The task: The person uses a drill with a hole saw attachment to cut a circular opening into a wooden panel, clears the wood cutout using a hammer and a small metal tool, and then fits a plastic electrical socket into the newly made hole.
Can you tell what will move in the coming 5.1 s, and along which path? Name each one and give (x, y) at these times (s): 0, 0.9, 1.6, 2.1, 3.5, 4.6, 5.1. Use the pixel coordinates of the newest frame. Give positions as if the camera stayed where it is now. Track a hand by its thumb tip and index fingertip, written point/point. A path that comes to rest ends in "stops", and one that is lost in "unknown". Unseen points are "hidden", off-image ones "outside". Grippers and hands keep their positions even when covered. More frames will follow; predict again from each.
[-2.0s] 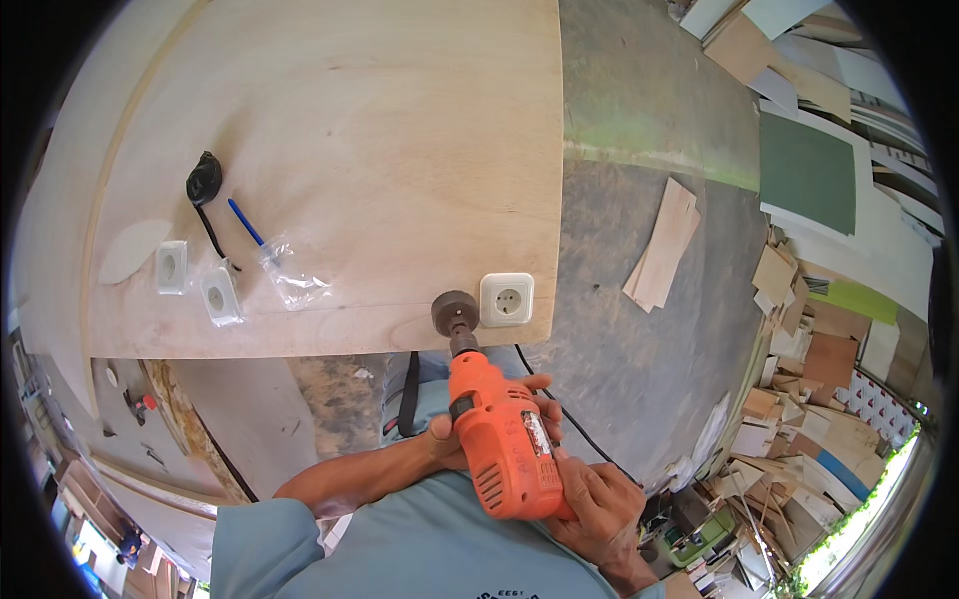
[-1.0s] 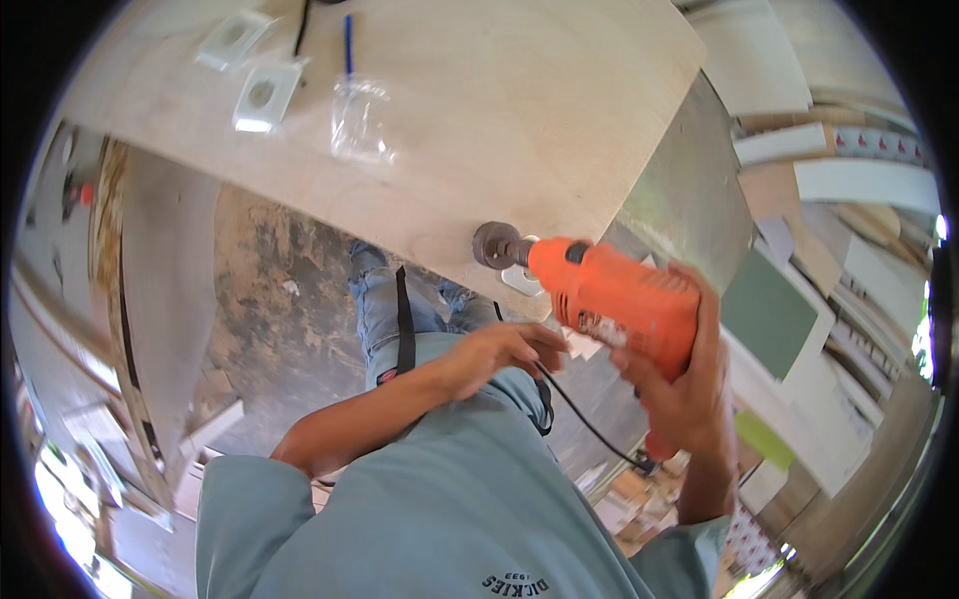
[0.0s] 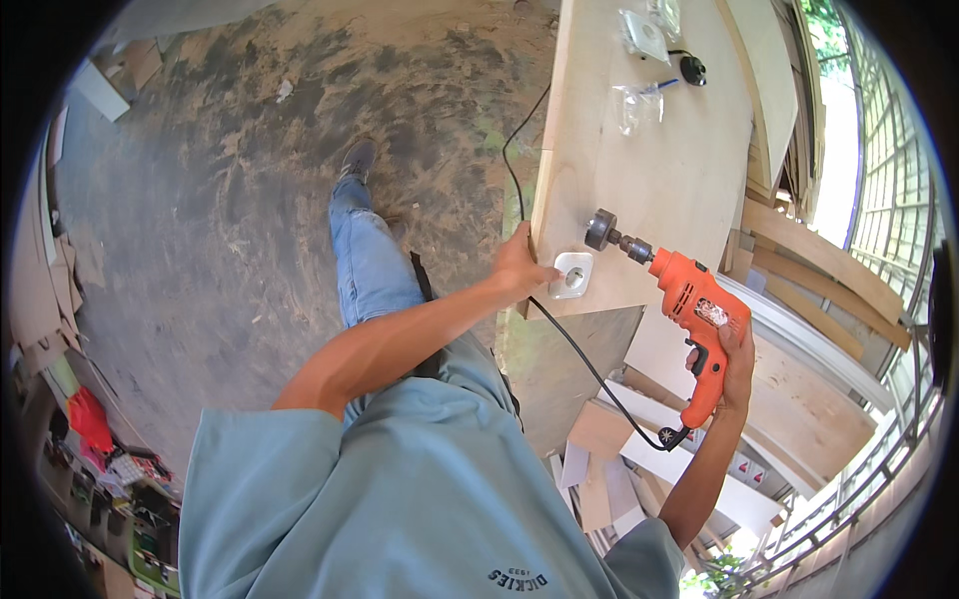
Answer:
orange electric drill with hole saw: (694, 299) (699, 295) (699, 298) (698, 297) (697, 295) (669, 355) (641, 397)
left hand: (560, 278)/(540, 237) (564, 271)/(547, 229) (565, 273)/(548, 231) (564, 273)/(547, 231) (563, 272)/(547, 233) (603, 273)/(542, 218) (599, 284)/(541, 240)
right hand: (726, 320)/(723, 304) (727, 316)/(726, 300) (728, 319)/(726, 304) (727, 321)/(726, 306) (725, 318)/(725, 304) (697, 365)/(708, 371) (650, 416)/(680, 431)

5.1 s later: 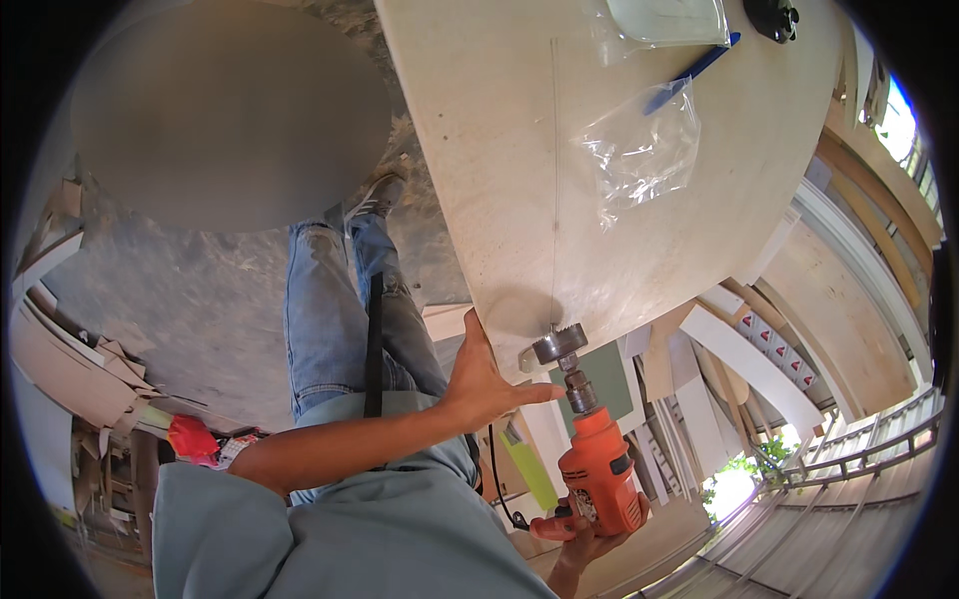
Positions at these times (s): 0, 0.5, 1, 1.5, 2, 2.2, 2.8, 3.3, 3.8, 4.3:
orange electric drill with hole saw: (601, 467) (572, 493) (583, 474) (576, 469) (566, 465) (567, 464) (563, 460) (566, 459) (564, 456) (559, 449)
left hand: (558, 389)/(504, 307) (517, 360)/(462, 278) (433, 182)/(446, 173) (425, 153)/(431, 160) (477, 179)/(452, 167) (481, 182)/(453, 167) (471, 177)/(446, 164) stops
right hand: (579, 517)/(638, 491) (526, 543)/(597, 509) (540, 546)/(615, 494) (540, 540)/(594, 464) (538, 536)/(580, 469) (540, 533)/(583, 470) (534, 532)/(580, 467) (539, 530)/(584, 466) (537, 526)/(582, 463) (527, 527)/(579, 454)

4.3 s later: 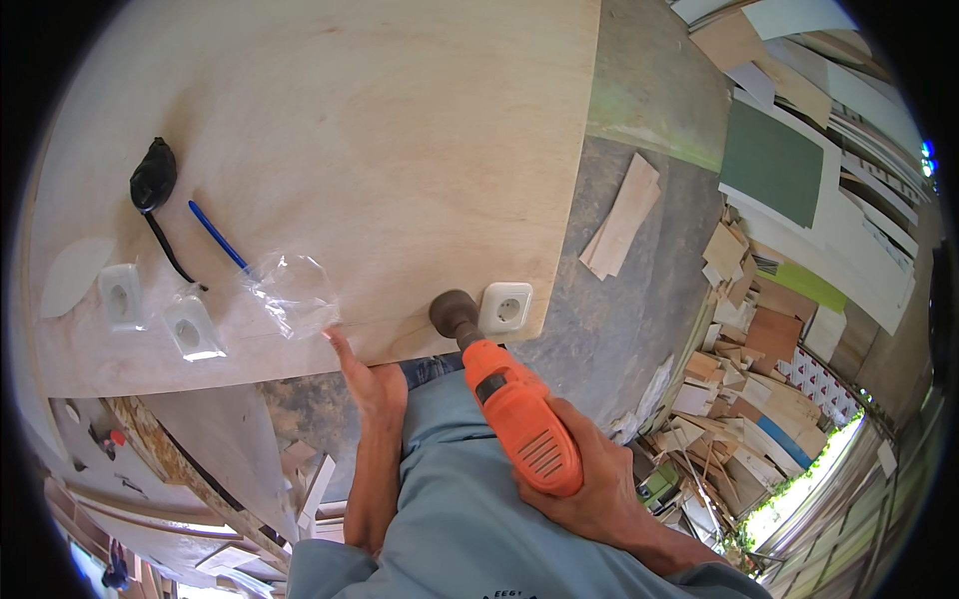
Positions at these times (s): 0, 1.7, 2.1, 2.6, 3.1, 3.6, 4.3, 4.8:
right hand: (522, 489)/(556, 397) (531, 482)/(560, 394) (537, 476)/(562, 397) unknown

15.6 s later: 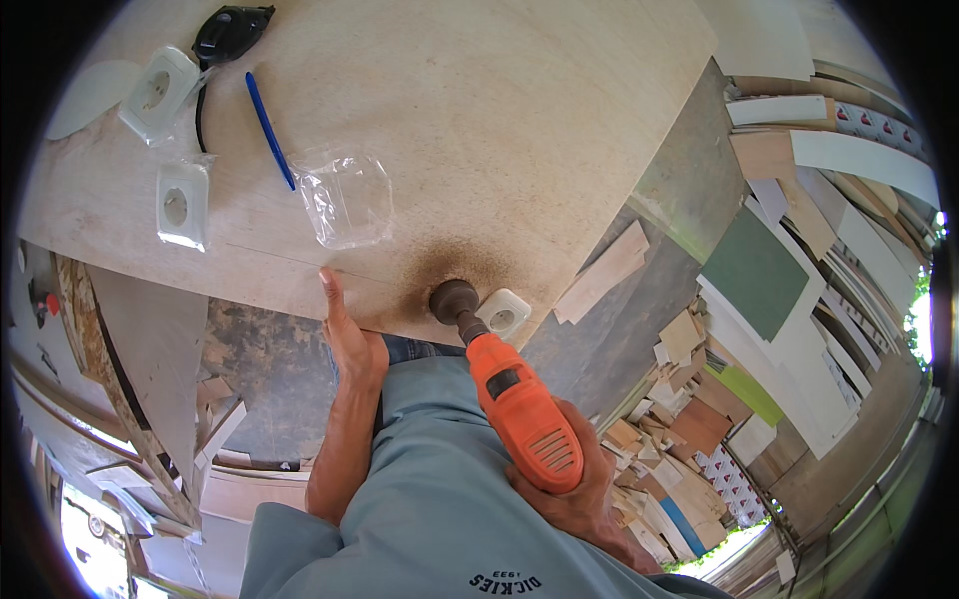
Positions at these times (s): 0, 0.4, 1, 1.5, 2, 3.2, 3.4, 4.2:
left hand: (321, 276)/(338, 260) (323, 275)/(339, 259) (323, 275)/(342, 260) (324, 275)/(343, 260) (323, 276)/(346, 261) (517, 349)/(529, 352) (518, 346)/(527, 355) (509, 330)/(519, 342)
right hand: (513, 471)/(558, 398) (509, 473)/(556, 399) (509, 470)/(556, 398) (507, 472)/(555, 399) (512, 477)/(553, 400) (531, 473)/(562, 388) (537, 474)/(575, 390) (529, 462)/(548, 404)

